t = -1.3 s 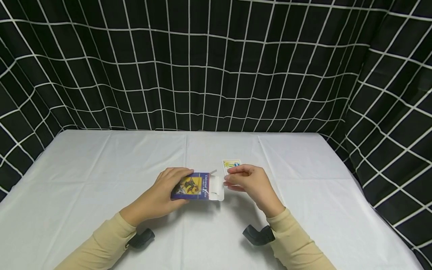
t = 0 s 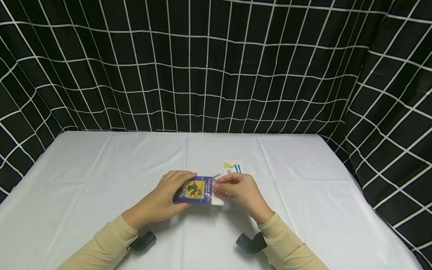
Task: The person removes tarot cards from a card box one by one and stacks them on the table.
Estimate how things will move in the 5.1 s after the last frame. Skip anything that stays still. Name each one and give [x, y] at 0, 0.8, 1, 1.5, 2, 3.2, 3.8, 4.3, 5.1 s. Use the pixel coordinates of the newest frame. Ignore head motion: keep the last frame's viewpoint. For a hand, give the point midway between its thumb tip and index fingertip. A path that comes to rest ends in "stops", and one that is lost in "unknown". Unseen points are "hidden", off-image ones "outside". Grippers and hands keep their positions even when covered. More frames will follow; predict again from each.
pale tarot card with yellow figure and teal band: hidden hidden [213, 188] [214, 188] [214, 188] [215, 190] [217, 191] [221, 190] [226, 191]
right hand: [225, 181] [222, 182] [224, 180] [227, 177] [229, 178] [235, 177] [237, 177] [242, 178] [248, 178]

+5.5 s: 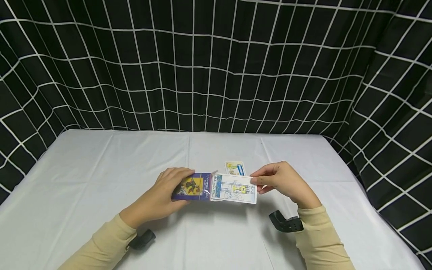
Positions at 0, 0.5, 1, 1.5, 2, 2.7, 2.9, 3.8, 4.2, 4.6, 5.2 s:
pale tarot card with yellow figure and teal band: [235, 188] [238, 181] [241, 177] [242, 173] [243, 171] [242, 167] [242, 167] [238, 172] stops
right hand: [257, 176] [263, 173] [264, 171] [265, 170] [265, 172] [260, 172] [258, 174] [254, 179] [253, 182] stops

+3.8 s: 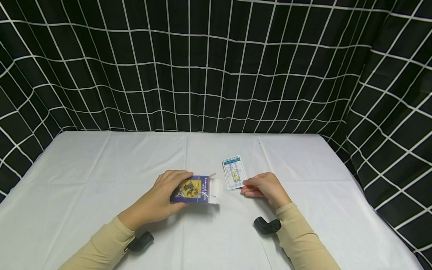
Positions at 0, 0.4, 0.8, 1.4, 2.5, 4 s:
right hand: [252, 178] [251, 182] [252, 184] [252, 184] [233, 175] [224, 182]

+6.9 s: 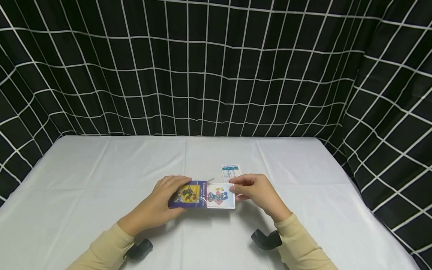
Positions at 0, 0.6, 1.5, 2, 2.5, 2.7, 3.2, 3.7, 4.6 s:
tarot card with blue and pink figure: [217, 196] [220, 196] [229, 196] [235, 188] [239, 174] [240, 170] [238, 170] [236, 170] [234, 177]
right hand: [239, 181] [242, 181] [251, 181] [259, 180] [262, 172] [262, 172] [257, 176] [252, 179] [250, 184]

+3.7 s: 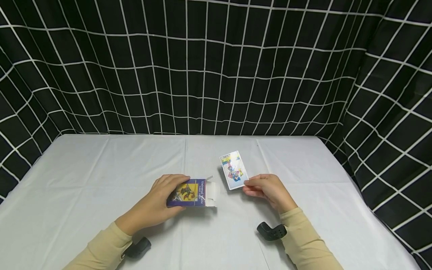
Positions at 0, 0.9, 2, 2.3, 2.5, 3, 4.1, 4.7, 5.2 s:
right hand: [252, 178] [250, 184] [249, 188] [249, 188] [250, 184] [243, 173] [223, 180] [220, 183] [220, 185]

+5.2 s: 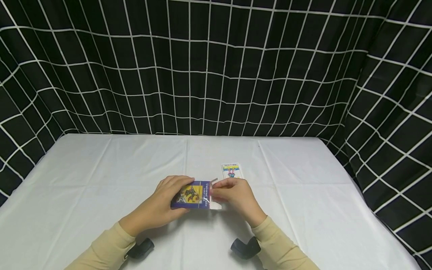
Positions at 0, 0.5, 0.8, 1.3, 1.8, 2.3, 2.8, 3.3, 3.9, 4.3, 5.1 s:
tarot card with blue-robed figure in yellow cape: hidden [213, 195] [214, 195] [214, 194] [218, 193] [222, 192] [228, 191] [237, 189] [239, 178] [239, 171] [237, 170]
right hand: [221, 185] [222, 185] [226, 182] [232, 180] [239, 178] [245, 177] [250, 177] [257, 174] [262, 171] [262, 168] [255, 176]

